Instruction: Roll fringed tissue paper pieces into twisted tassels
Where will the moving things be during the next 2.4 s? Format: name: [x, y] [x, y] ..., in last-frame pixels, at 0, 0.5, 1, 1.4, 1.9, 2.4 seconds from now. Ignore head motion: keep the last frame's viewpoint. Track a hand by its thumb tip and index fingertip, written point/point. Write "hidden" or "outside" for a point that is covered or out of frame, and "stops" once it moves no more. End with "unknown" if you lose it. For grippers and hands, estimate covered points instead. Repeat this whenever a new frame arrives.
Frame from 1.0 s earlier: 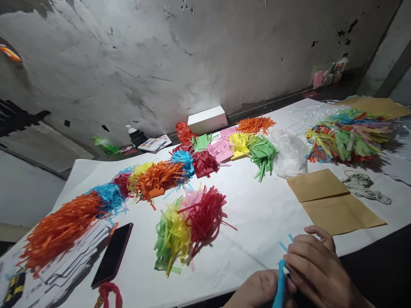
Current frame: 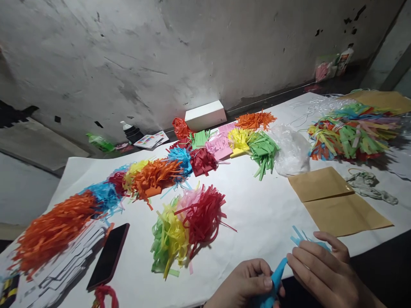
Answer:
blue fringed tissue paper piece: [279, 274] [285, 283] [288, 291] [286, 289] [283, 278] [278, 270]
left hand: [272, 285]/[266, 283] outside/[267, 303] outside [276, 304]/[285, 301] [281, 291]/[281, 287] [280, 280]/[280, 274]
right hand: [302, 271]/[285, 262] [314, 284]/[291, 278] [306, 298]/[292, 295] [303, 283]/[293, 285] [297, 281]/[291, 290] [280, 283]/[280, 280]

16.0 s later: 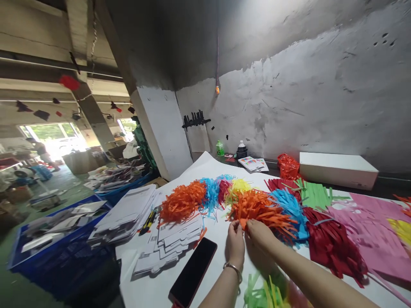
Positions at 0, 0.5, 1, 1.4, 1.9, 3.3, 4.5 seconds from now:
left hand: [240, 224]/[240, 223] [234, 228]/[233, 219] [231, 216]/[230, 216] [230, 214]/[225, 211] [230, 214]/[226, 207] [235, 227]/[238, 224] [240, 223]/[238, 228]
right hand: [243, 234]/[245, 229] [243, 226]/[245, 224] [235, 216]/[235, 218] [235, 222]/[237, 225] [236, 222]/[239, 220] [243, 210]/[247, 218] [247, 218]/[247, 213]

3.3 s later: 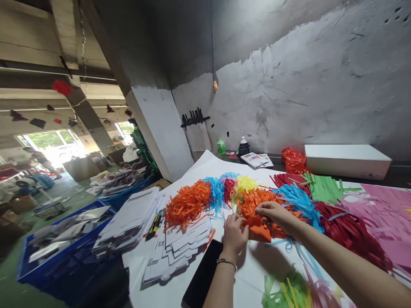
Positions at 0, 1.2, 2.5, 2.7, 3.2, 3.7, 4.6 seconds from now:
orange fringed tissue paper piece: hidden hidden hidden hidden [268, 227] [266, 222] [261, 216]
left hand: [244, 227]/[248, 223] [250, 222]/[248, 228] [269, 238]/[268, 231] [269, 238]/[268, 230] [270, 235]/[274, 229] [265, 228]/[267, 227] [248, 223]/[251, 216]
right hand: [253, 209]/[257, 216] [257, 216]/[257, 211] [273, 215]/[275, 217] [273, 215]/[277, 217] [274, 231]/[269, 234] [265, 234]/[268, 234] [263, 201]/[266, 203]

